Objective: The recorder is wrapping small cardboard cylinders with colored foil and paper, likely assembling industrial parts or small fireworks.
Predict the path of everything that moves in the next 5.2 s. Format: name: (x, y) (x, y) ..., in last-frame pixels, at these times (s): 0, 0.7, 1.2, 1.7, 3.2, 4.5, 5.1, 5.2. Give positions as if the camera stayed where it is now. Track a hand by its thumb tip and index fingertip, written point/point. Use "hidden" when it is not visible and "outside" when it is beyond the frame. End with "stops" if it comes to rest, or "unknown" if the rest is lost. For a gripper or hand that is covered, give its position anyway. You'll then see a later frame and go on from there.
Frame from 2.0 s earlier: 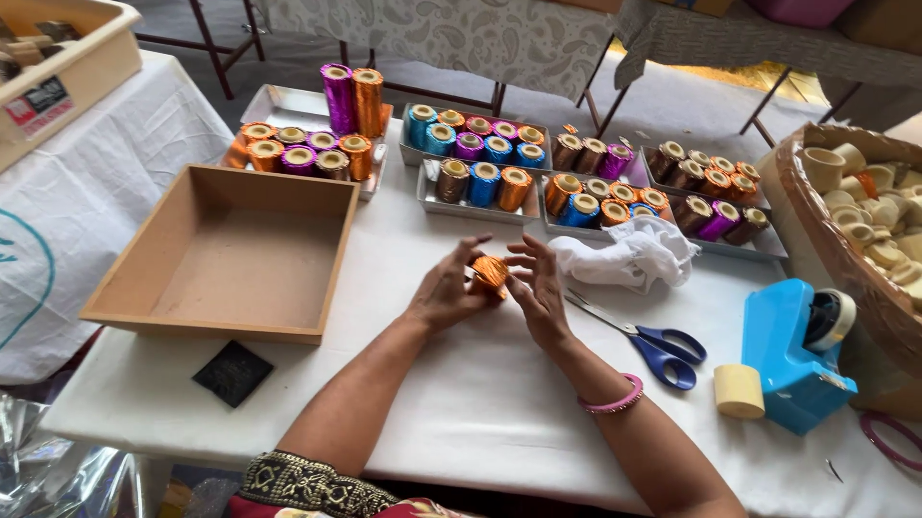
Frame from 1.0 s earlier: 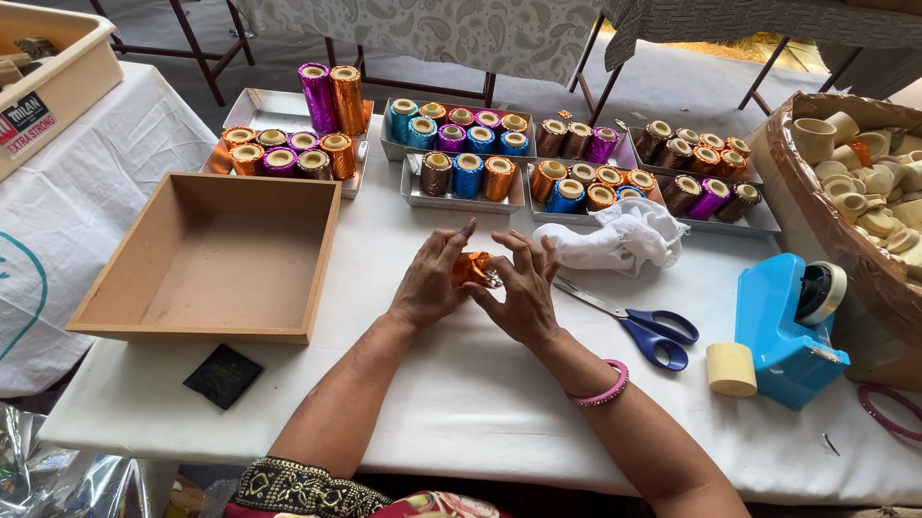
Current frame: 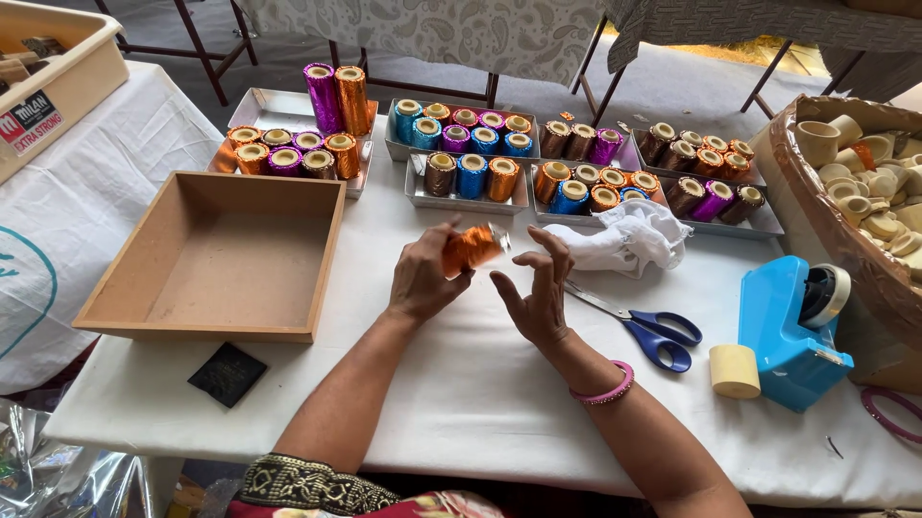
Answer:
orange foil-wrapped cylinder: (471, 249) (469, 257) (476, 260) (475, 263) (480, 272) stops
left hand: (472, 271)/(458, 220) (490, 291)/(469, 242) (489, 289)/(468, 243) (487, 286)/(470, 244) (493, 298)/(478, 239) (499, 299)/(483, 241) (498, 303)/(478, 249) (496, 301)/(474, 250)
right hand: (488, 276)/(507, 261) (471, 294)/(477, 274) (478, 292)/(492, 273) (477, 288)/(491, 268) (478, 290)/(491, 276) (481, 293)/(497, 281) (480, 292)/(491, 283) (480, 292)/(489, 282)

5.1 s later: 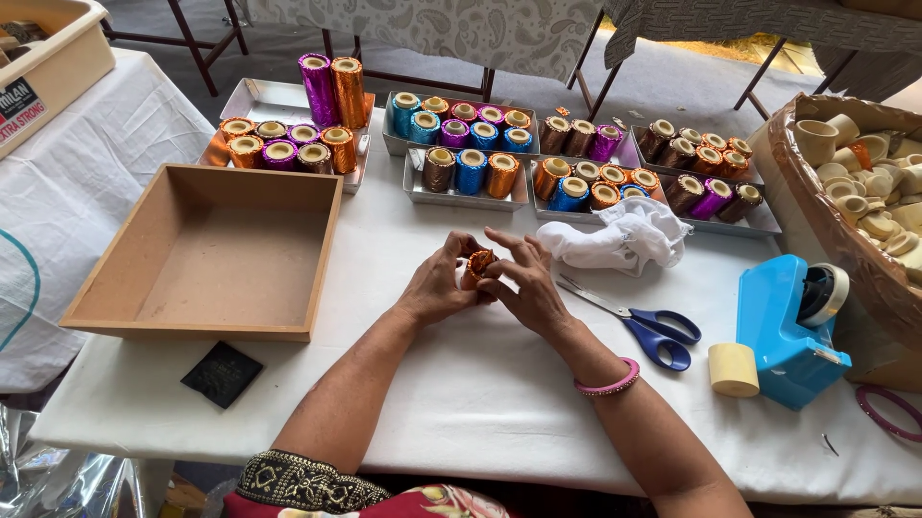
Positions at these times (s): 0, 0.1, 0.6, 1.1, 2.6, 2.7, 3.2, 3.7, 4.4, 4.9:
left hand: (496, 299)/(476, 244) (494, 297)/(473, 246) (493, 298)/(482, 255) (491, 293)/(482, 257) (488, 284)/(484, 224) (487, 285)/(482, 224) (499, 287)/(492, 267) (499, 290)/(489, 264) (492, 290)/(479, 268) (497, 294)/(488, 272)
right hand: (479, 288)/(490, 279) (478, 288)/(488, 278) (477, 287)/(487, 266) (476, 286)/(488, 264) (469, 289)/(480, 274) (469, 290)/(480, 274) (635, 212)/(677, 190) outside (892, 297)/(897, 288) (853, 208)/(881, 192)

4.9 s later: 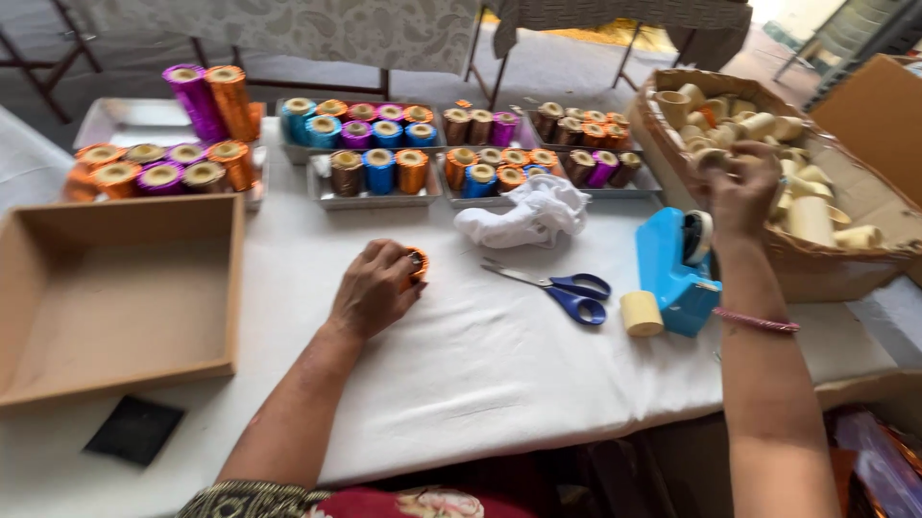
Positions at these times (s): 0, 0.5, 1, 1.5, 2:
small round cardboard cap: (710, 164) (415, 244) (408, 262) stops
right hand: (708, 165)/(726, 150) (418, 262)/(412, 230) (417, 270)/(410, 259) (420, 267)/(423, 264) (422, 271)/(423, 265)

